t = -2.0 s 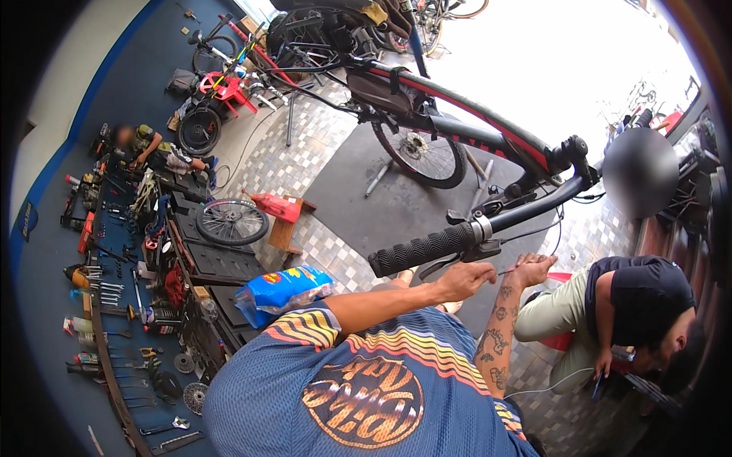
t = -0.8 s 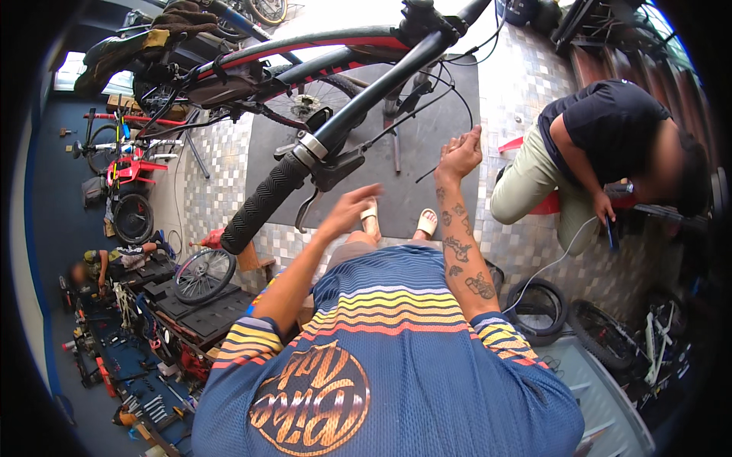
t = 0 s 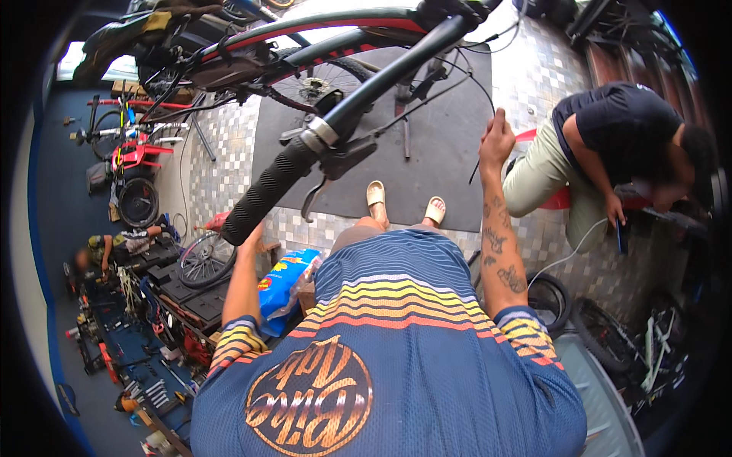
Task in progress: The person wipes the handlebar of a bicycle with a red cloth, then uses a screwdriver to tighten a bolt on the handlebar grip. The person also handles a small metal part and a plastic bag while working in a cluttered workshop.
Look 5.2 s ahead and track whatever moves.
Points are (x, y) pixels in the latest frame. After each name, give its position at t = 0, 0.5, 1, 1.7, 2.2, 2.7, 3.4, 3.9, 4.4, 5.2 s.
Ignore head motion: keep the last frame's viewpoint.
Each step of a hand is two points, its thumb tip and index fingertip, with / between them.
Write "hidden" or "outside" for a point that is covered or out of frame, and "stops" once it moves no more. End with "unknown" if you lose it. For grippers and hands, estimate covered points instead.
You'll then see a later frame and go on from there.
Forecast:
black and orange screwdriver: hidden hidden hidden hidden hidden hidden (204, 348) (198, 350) (207, 355) (220, 294)
black bicycle handlebar with grips: (455, 27) (500, 24) (536, 64) (513, 28) hidden hidden hidden (129, 343) stops
black cable housing piece: (494, 114) (507, 184) (431, 257) (311, 348) hidden hidden hidden hidden hidden hidden
left hand: (260, 215)/(253, 216) (348, 106)/(381, 120) (407, 103)/(424, 124) (436, 87)/(443, 99) (325, 244)/(318, 242) (257, 304)/(260, 304) (198, 346)/(204, 344) (194, 359)/(194, 356) (202, 365)/(205, 364) (215, 296)/(222, 295)
right hand: (503, 108)/(490, 129) (517, 172)/(515, 175) (422, 310)/(431, 303) (303, 343)/(306, 344) (221, 276)/(224, 278) (188, 327)/(190, 326) (197, 332)/(200, 335) (192, 332)/(198, 335) (198, 332)/(203, 339) (215, 322)/(217, 321)

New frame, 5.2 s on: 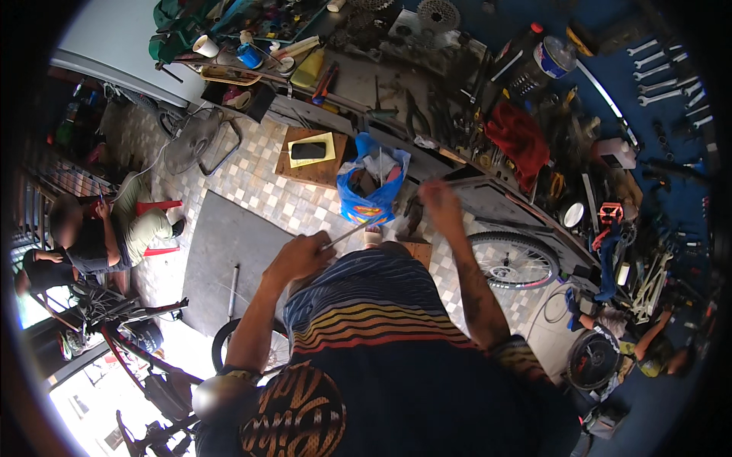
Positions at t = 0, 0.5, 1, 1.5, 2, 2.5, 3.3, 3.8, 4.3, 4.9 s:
black and orange screwdriver: (318, 250) (312, 179) (313, 147) (302, 142) (299, 143) (287, 154) (281, 109) (269, 74) (257, 59) (256, 58)
dark needle-nose pliers: (416, 115) (408, 108) (381, 128) (370, 124) (368, 122) (405, 97) (392, 94) (375, 93) (338, 121) (307, 120)
left hand: (331, 250)/(325, 245) (316, 181)/(318, 183) (315, 147)/(320, 156) (305, 142)/(310, 153) (303, 142)/(307, 154) (290, 144)/(297, 156) (273, 96)/(295, 98) (259, 65)/(284, 55) (261, 47)/(272, 39) (267, 50)/(263, 33)
right hand: (418, 193)/(421, 192) (405, 123)/(422, 108) (377, 136)/(384, 136) (366, 132)/(377, 134) (364, 131)/(376, 135) (387, 104)/(396, 111) (391, 101)/(405, 99) (393, 88)/(383, 91) (337, 132)/(342, 133) (316, 138)/(328, 129)

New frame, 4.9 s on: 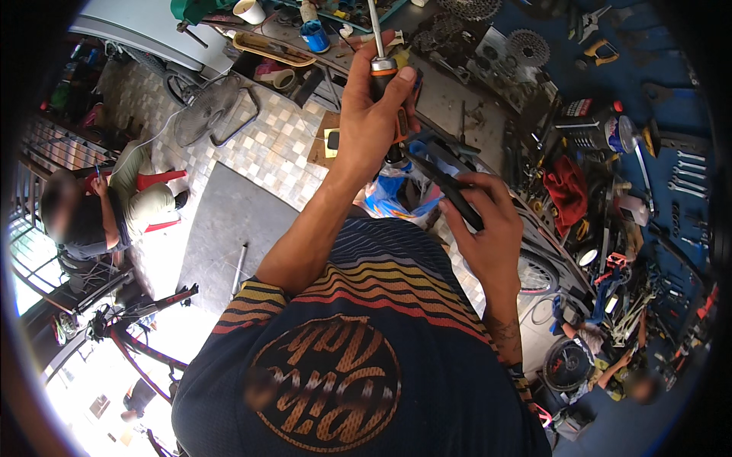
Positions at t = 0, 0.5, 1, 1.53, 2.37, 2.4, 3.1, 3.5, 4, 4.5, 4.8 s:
black and orange screwdriver: (384, 75) (390, 80) (394, 84) (324, 88) (354, 152) (353, 151) (339, 130) (343, 131) (343, 106) (366, 93) (376, 92)
dark needle-nose pliers: (444, 184) (451, 182) (443, 183) (475, 145) (468, 94) (465, 93) (446, 99) (466, 106) (466, 111) (468, 117) (468, 117)
left hand: (409, 74)/(396, 39) (408, 80)/(398, 47) (414, 85)/(404, 52) (342, 83)/(333, 61) (364, 151)/(366, 135) (363, 149)/(366, 133) (346, 125)/(353, 110) (351, 127)/(356, 115) (339, 102)/(354, 91) (368, 89)/(377, 73) (379, 90)/(389, 75)
right hand: (448, 205)/(461, 197) (457, 202)/(469, 193) (451, 204)/(463, 194) (474, 152)/(482, 152) (455, 111)/(472, 100) (454, 110)/(470, 99) (445, 110)/(463, 100) (456, 116)/(472, 105) (425, 111)/(426, 105) (388, 164)/(382, 157) (387, 166)/(390, 155)

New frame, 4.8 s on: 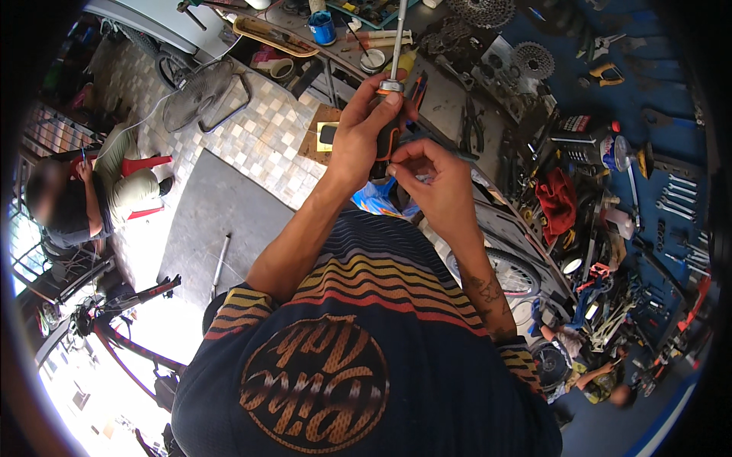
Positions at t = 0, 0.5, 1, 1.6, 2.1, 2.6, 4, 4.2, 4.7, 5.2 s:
black and orange screwdriver: (390, 95) (391, 96) (393, 102) (394, 103) (364, 110) (359, 144) (315, 298) (292, 335) (160, 303) (108, 308)
screwdriver end cap: hidden hidden (389, 190) (386, 191) (379, 188) (369, 197) hidden (281, 364) hidden hidden
left hand: (395, 94)/(404, 78) (390, 93)/(404, 80) (395, 101)/(403, 83) (397, 105)/(405, 82) (369, 108)/(371, 92) (372, 139)/(372, 130) (327, 313)/(325, 284) (296, 346)/(305, 319) (141, 337)/(138, 319) (90, 313)/(90, 306)
right hand: (394, 171)/(397, 160) (391, 171)/(392, 149) (401, 171)/(388, 164) (396, 179)/(381, 169) (403, 169)/(380, 166) (421, 113)/(423, 104) (369, 246)/(360, 245) (319, 278)/(307, 274) (172, 315)/(168, 293) (116, 319)/(109, 302)

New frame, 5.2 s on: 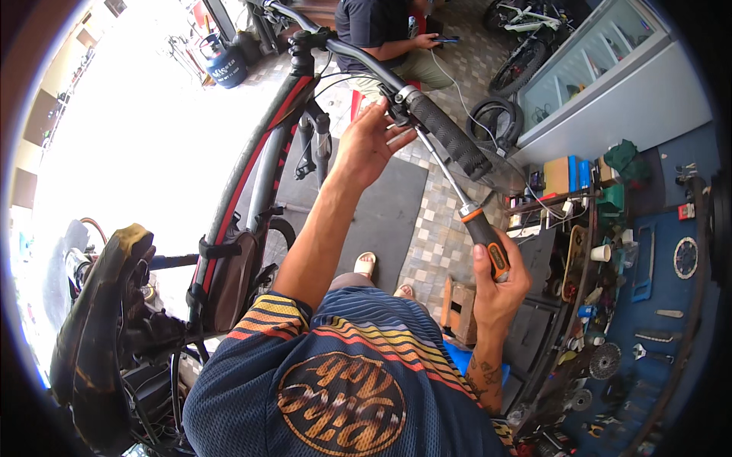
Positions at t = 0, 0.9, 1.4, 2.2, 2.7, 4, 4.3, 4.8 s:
black and orange screwdriver: (474, 218) (483, 203) (485, 207) (479, 203) (476, 201) (491, 188) stops
black bicycle handlebar with grips: (320, 40) (324, 42) (323, 43) (324, 44) (328, 43) (341, 46) (351, 51) (384, 60)
left hand: (379, 100)/(392, 104) (386, 105)/(399, 103) (387, 105)/(399, 104) (388, 103)/(402, 104) (389, 103)/(403, 103) (391, 103)/(405, 100) (393, 99)/(410, 98) (393, 71)/(418, 85)
right hand: (477, 248)/(492, 233) (488, 231)/(502, 218) (491, 233)/(504, 222) (501, 217)/(486, 236) (495, 219)/(484, 234) (492, 213)/(505, 189) (488, 213)/(508, 191) (509, 188)/(482, 193)

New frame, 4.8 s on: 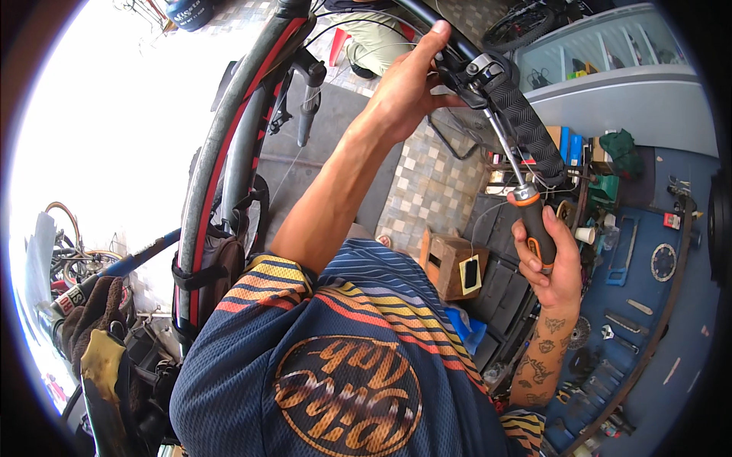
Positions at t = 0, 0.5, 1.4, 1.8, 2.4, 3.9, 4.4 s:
left hand: (438, 29)/(460, 50) (443, 35)/(469, 56) (423, 41)/(454, 51) (423, 61)/(439, 73) (428, 62)/(441, 72) (434, 60)/(449, 73) (436, 61)/(449, 64)
right hand: (552, 206)/(516, 197) (541, 204)/(526, 189) (533, 206)/(552, 189) (532, 222)/(552, 192) (522, 221)/(541, 194) (524, 222)/(529, 204) (542, 218)/(514, 212)

